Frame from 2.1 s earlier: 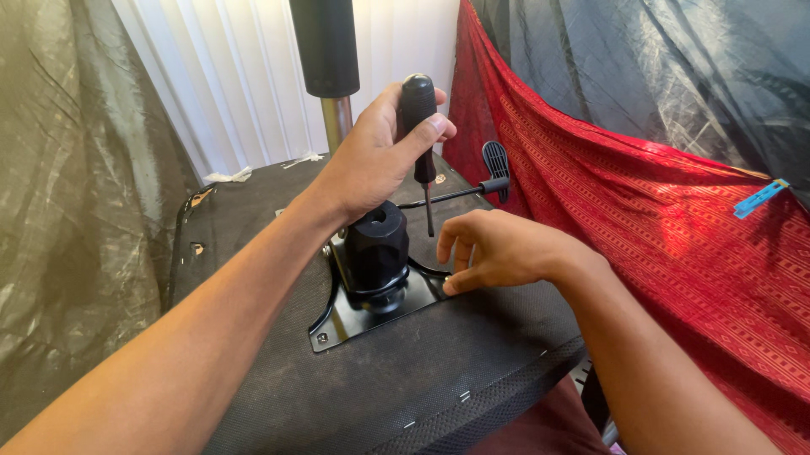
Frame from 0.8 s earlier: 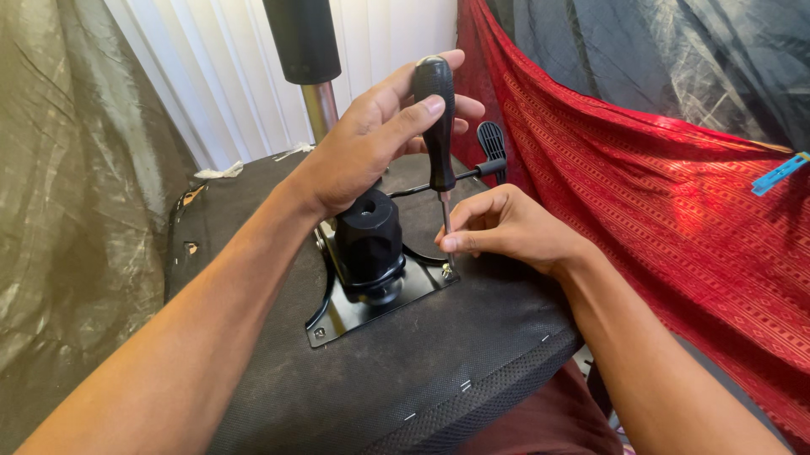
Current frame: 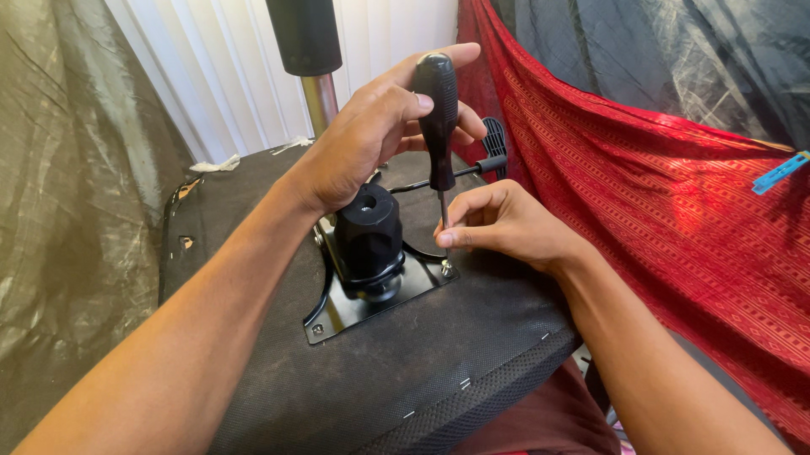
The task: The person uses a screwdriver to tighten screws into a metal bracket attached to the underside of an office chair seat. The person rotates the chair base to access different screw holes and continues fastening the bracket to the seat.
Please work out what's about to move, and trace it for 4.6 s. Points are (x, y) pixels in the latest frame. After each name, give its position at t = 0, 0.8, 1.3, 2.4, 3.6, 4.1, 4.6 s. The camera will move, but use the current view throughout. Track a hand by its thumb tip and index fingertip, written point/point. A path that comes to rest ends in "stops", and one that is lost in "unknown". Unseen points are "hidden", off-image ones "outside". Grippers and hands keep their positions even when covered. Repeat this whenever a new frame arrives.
black-handled screwdriver: (439, 147) (437, 149) (431, 143) (407, 120) (401, 115) (429, 117) (531, 123)
small metal screw: (447, 268) (445, 267) (445, 266) (446, 263) (393, 167) hidden hidden
left hand: (421, 102)/(472, 48) (451, 112)/(448, 82) (432, 100)/(448, 63) (397, 65)/(401, 33) (401, 70)/(397, 29) (450, 89)/(433, 40) (272, 166)/(290, 161)
right hand: (443, 238)/(445, 240) (439, 227)/(428, 218) (437, 204)/(428, 216) (445, 269)/(436, 248) (400, 154)/(402, 148) (435, 70)/(408, 107) (492, 132)/(520, 162)

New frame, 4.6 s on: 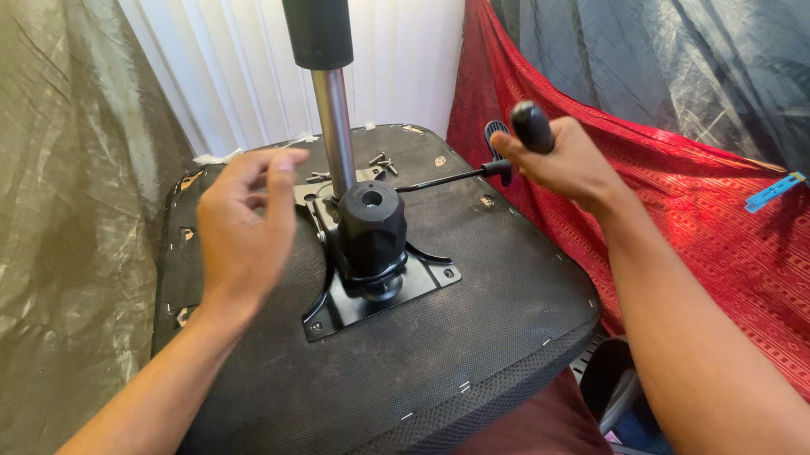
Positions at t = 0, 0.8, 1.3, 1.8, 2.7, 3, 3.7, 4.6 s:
black-handled screwdriver: (534, 134) (512, 197) (526, 216) (512, 234) (510, 138) (525, 139) (526, 143) (523, 145)
black office chair seat with bracket: (375, 269) (376, 276) (365, 278) (347, 280) stops
small metal screw: (487, 201) (487, 201) (487, 201) (487, 201) (487, 201) (487, 201) (487, 201) (500, 248)
left hand: (283, 165)/(300, 161) (248, 236)/(192, 217) (249, 222)/(211, 200) (236, 212)/(212, 191) (333, 322)/(287, 322) (481, 299)/(447, 299) (500, 238)/(498, 232) (499, 237)/(497, 232)
right hand: (496, 141)/(522, 172) (490, 214)/(524, 233) (501, 234)/(527, 255) (489, 254)/(512, 273) (496, 93)/(485, 127) (496, 99)/(507, 127) (496, 101)/(513, 132) (577, 76)/(508, 107)

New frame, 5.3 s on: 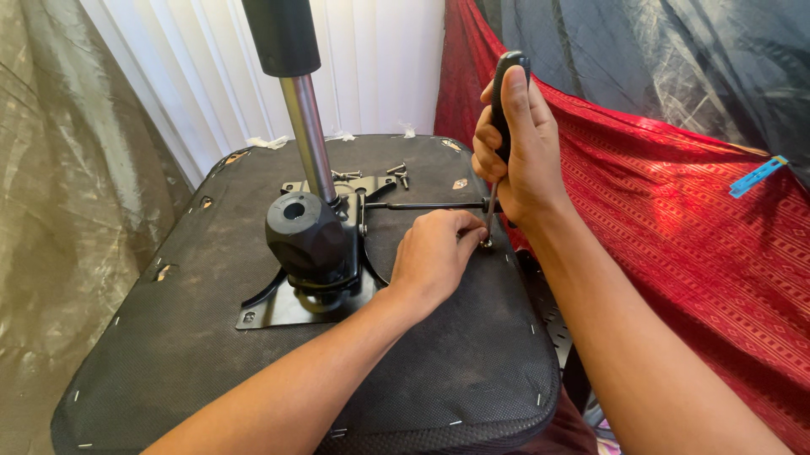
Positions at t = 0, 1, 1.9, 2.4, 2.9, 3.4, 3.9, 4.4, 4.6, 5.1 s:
left hand: (483, 231)/(482, 229) (488, 237)/(487, 230) (480, 213)/(480, 215) (496, 210)/(496, 206) (492, 212)/(493, 205) (493, 211)/(494, 204) (494, 210)/(494, 204) (496, 212)/(492, 216) stops
right hand: (524, 72)/(491, 101) (557, 73)/(483, 120) (557, 101)/(503, 140) (544, 113)/(490, 133) (544, 114)/(489, 132) (544, 114)/(488, 135) (549, 111)/(492, 134) (532, 109)/(489, 147) (534, 109)/(490, 145) (547, 108)/(499, 141)

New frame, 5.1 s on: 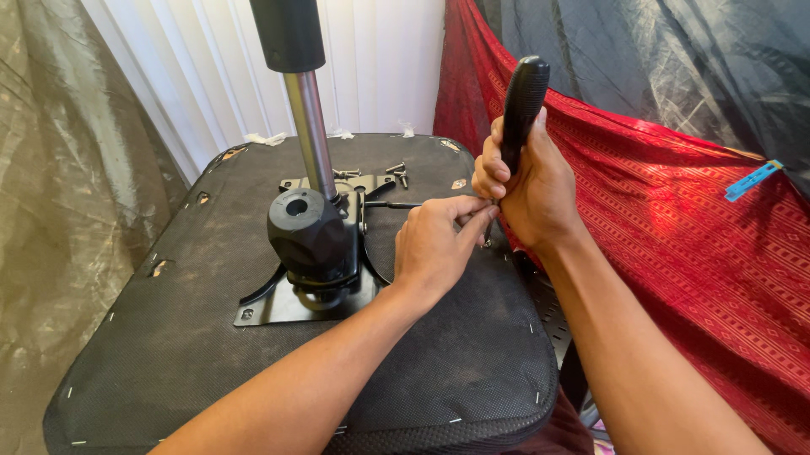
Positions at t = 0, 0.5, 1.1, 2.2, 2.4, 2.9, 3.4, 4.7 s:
left hand: (494, 208)/(494, 211) (492, 211)/(493, 208) (493, 211)/(491, 207) (462, 182)/(476, 181) (453, 185)/(456, 185) (457, 217)/(438, 215) (457, 215)/(436, 217) (453, 215)/(437, 209)
right hand: (549, 109)/(500, 141) (553, 82)/(520, 93) (552, 75)/(482, 98) (572, 79)/(496, 113) (578, 81)/(491, 107) (566, 91)/(484, 124) (583, 88)/(507, 129) (585, 82)/(504, 125)

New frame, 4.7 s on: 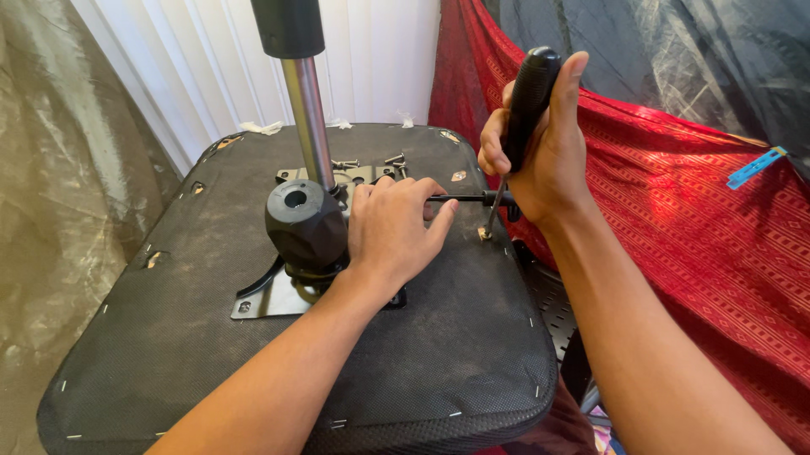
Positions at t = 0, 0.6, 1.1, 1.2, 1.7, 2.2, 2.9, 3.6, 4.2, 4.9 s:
right hand: (595, 62)/(508, 110) (582, 62)/(506, 109) (562, 66)/(507, 117) (564, 67)/(497, 112) (586, 68)/(505, 100) (583, 58)/(495, 101) (597, 53)/(504, 97) (599, 56)/(516, 98) (591, 58)/(514, 103) (614, 54)/(522, 98)

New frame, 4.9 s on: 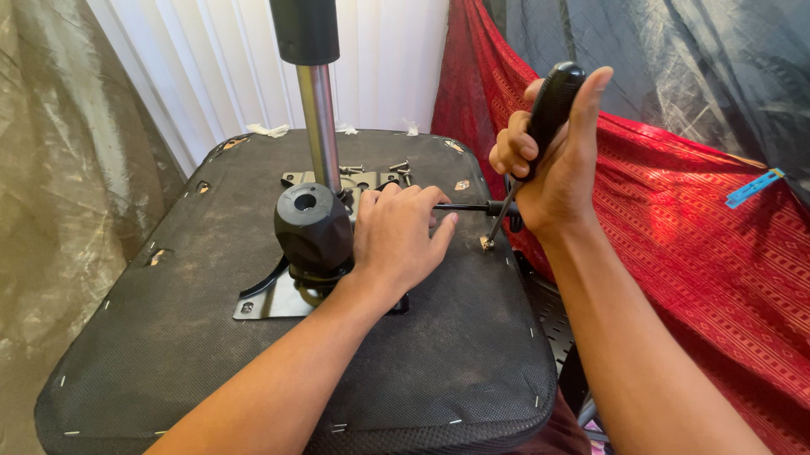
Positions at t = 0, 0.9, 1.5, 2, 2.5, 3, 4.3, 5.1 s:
left hand: (454, 217)/(441, 205) (475, 224)/(463, 183) (479, 235)/(466, 180) (486, 245)/(463, 197) (483, 244)/(464, 198) (472, 238)/(467, 197) stops
right hand: (623, 72)/(531, 111) (625, 73)/(540, 112) (598, 76)/(519, 109) (596, 81)/(513, 106) (605, 78)/(513, 107) (599, 73)/(510, 111) (591, 78)/(519, 105) (595, 83)/(521, 106)

